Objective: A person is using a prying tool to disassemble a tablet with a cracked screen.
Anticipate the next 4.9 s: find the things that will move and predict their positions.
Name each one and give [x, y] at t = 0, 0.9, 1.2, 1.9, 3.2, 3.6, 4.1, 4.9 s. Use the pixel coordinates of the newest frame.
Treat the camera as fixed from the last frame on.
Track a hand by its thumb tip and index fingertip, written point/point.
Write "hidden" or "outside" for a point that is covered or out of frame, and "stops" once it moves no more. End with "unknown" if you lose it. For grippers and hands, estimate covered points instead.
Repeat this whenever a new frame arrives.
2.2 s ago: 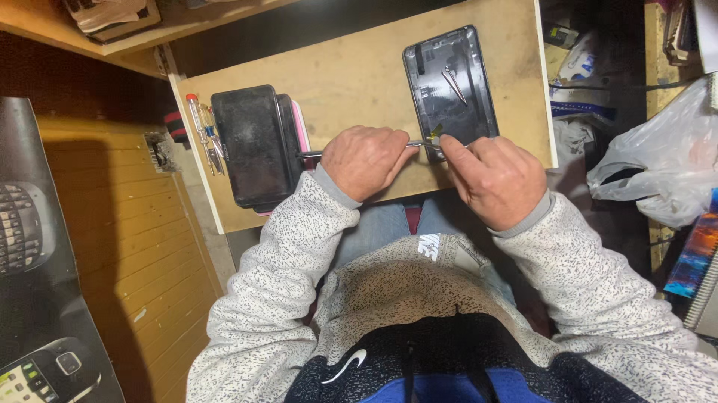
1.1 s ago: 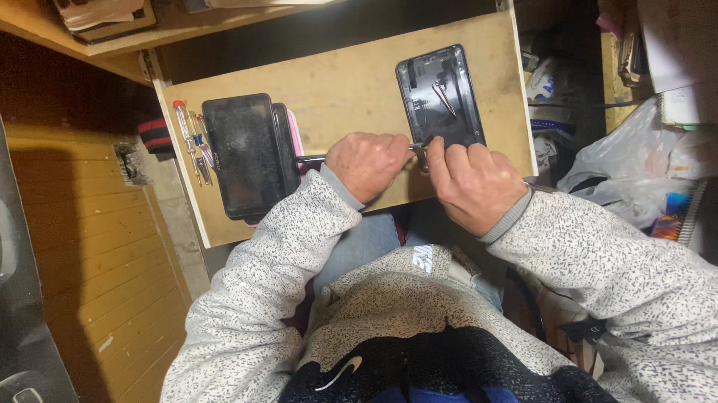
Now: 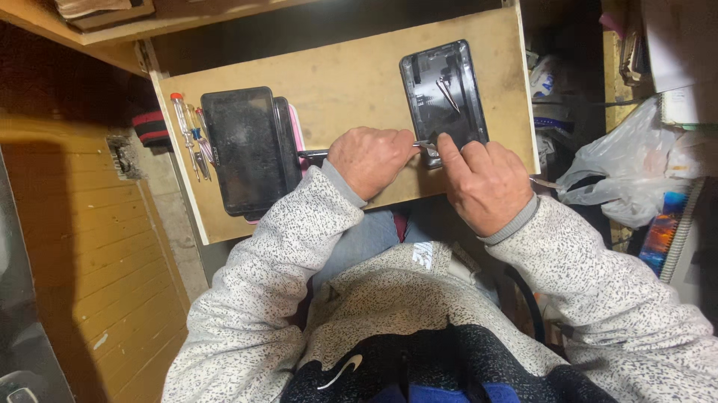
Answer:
black tablet with cracked screen: [360, 149] [364, 159] [366, 169] [379, 173] [378, 164] [377, 169] [376, 165] [375, 163]
thin metal prying tool: [489, 165] [491, 177] [448, 162] [450, 193] [452, 173] [448, 161] [437, 163] [433, 160]
black tablet back cover: [444, 102] [444, 102] [444, 102] [444, 102] [444, 102] [444, 102] [428, 94] [417, 95]
left hand: [415, 150]/[398, 151] [415, 156]/[402, 160] [422, 167]/[408, 167] [427, 187]/[414, 161] [416, 181]/[393, 124] [414, 175]/[377, 119] [415, 171]/[376, 119] [416, 168]/[375, 121]
right hand: [454, 163]/[443, 140] [454, 170]/[449, 145] [443, 173]/[447, 174] [449, 191]/[446, 203] [444, 172]/[449, 180] [444, 161]/[452, 171] [434, 162]/[439, 173] [432, 158]/[440, 171]

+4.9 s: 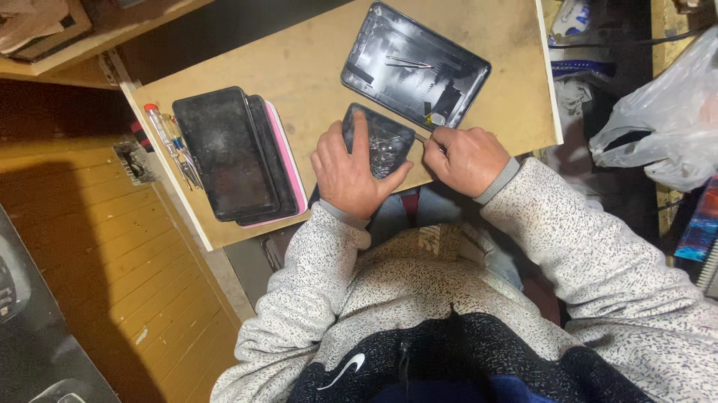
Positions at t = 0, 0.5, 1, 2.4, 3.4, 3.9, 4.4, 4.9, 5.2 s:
thin metal prying tool: [433, 143] [431, 140] [431, 140] [429, 120] [420, 117] [435, 113] [455, 107] [458, 132] [477, 178]
left hand: [410, 158]/[358, 113] [407, 158]/[352, 113] [407, 156]/[351, 113] [406, 163]/[350, 118] [400, 166]/[347, 117] [399, 168]/[348, 113] [395, 163]/[345, 109] [408, 177]/[411, 187] [421, 193]/[407, 198]
right hand: [430, 142]/[442, 155] [427, 142]/[437, 153] [425, 141]/[436, 150] [418, 147]/[433, 146] [415, 141]/[437, 140] [418, 145]/[435, 143] [474, 72]/[455, 84] [420, 157]/[416, 139] [426, 186]/[418, 191]

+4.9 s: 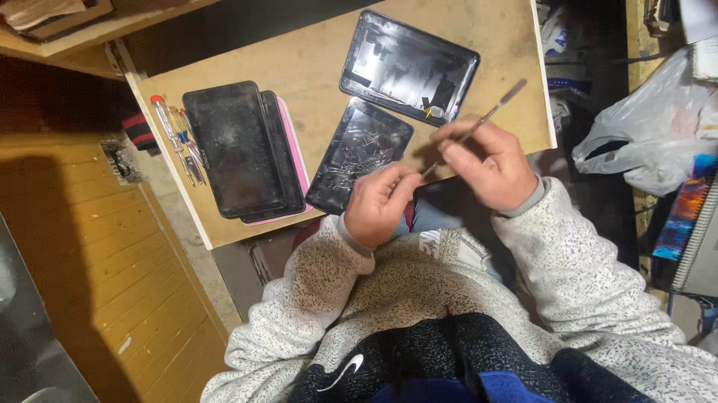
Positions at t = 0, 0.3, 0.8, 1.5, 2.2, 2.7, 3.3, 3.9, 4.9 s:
thin metal prying tool: [471, 131] [486, 175] [457, 160] [452, 161] [422, 179] [414, 176] [458, 136] [453, 134] [462, 84]
left hand: [420, 174]/[422, 184] [433, 189]/[417, 196] [421, 163]/[359, 98] [408, 156]/[356, 99] [403, 161]/[356, 101] stops
right hand: [436, 153]/[432, 136] [438, 183]/[430, 188] [423, 139]/[419, 128] [422, 138]/[416, 128] [408, 149]/[402, 134] [403, 148]/[396, 132] [417, 122]/[414, 117] [418, 126]/[411, 120] [419, 106]/[415, 111]

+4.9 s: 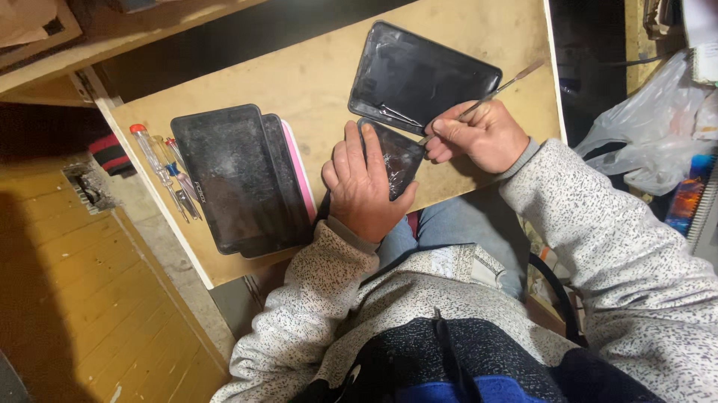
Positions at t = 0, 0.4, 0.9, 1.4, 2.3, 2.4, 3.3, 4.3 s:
black tablet with cracked screen: [374, 177] [372, 178] [371, 181] [373, 181] [376, 190] [378, 193] [380, 175] [394, 178]
thin metal prying tool: [480, 102] [441, 146] [463, 130] [463, 136] [436, 131] [437, 133] [448, 149] [469, 164]
black tablet back cover: [424, 82] [424, 82] [424, 82] [424, 82] [424, 82] [424, 82] [424, 82] [454, 63]
left hand: [413, 185]/[367, 125] [412, 186]/[367, 127] [427, 180]/[374, 129] [424, 147]/[426, 144] [426, 146]/[429, 143] [428, 147]/[430, 142] [414, 188]/[390, 118] [448, 116]/[404, 5]
right hand: [433, 125]/[429, 130] [429, 164]/[419, 155] [423, 143]/[421, 138] [428, 143]/[408, 123] [452, 139]/[459, 131] [452, 138]/[459, 133] [469, 145]/[481, 151] [493, 164]/[485, 165]

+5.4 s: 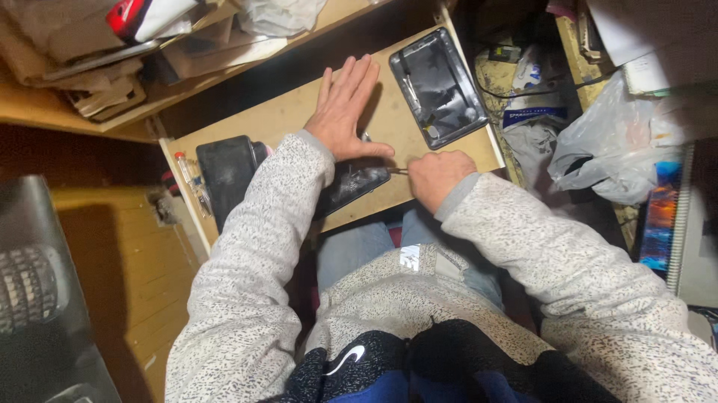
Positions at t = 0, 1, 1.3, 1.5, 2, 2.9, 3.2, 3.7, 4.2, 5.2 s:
black tablet with cracked screen: [342, 181] [339, 163] stops
thin metal prying tool: [404, 171] [400, 161] [406, 157] [414, 161] [434, 152] [411, 157] [415, 164] [415, 164] [400, 164] [443, 158]
left hand: [394, 158]/[378, 67] [371, 193]/[344, 130] [371, 190]/[344, 136] [370, 194]/[344, 134] [370, 194]/[343, 133] [370, 194]/[340, 132] [371, 193]/[341, 133] [371, 195]/[343, 134] [372, 196]/[342, 134] [365, 194]/[341, 136]
right hand: [418, 168]/[422, 175] [408, 151]/[422, 159] [410, 142]/[431, 149] [418, 156]/[428, 161] [418, 159]/[433, 164] [413, 160]/[423, 167] [416, 165]/[429, 172] [417, 166]/[432, 170] [404, 171]/[414, 169] [410, 173]/[418, 169]

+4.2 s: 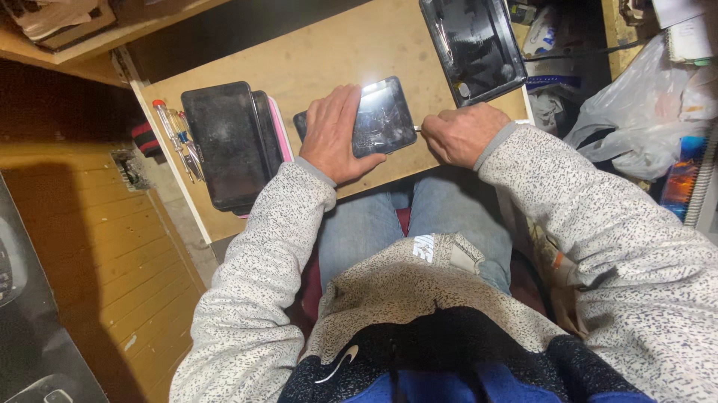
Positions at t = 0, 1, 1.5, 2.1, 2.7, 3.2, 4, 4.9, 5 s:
thin metal prying tool: [424, 128] [472, 123] [477, 128] [431, 122] [428, 125] [429, 130] [428, 125] stops
left hand: [391, 163]/[361, 88] [382, 161]/[361, 91] [392, 156]/[363, 83] [391, 153]/[360, 80] [393, 151]/[360, 79] [393, 151]/[360, 81] [401, 147]/[357, 79] stops
right hand: [429, 136]/[440, 133] [432, 138]/[442, 135] [445, 124]/[459, 131] [430, 125]/[448, 131] [430, 128]/[447, 134] [431, 132]/[446, 139] [427, 126]/[440, 136] stops

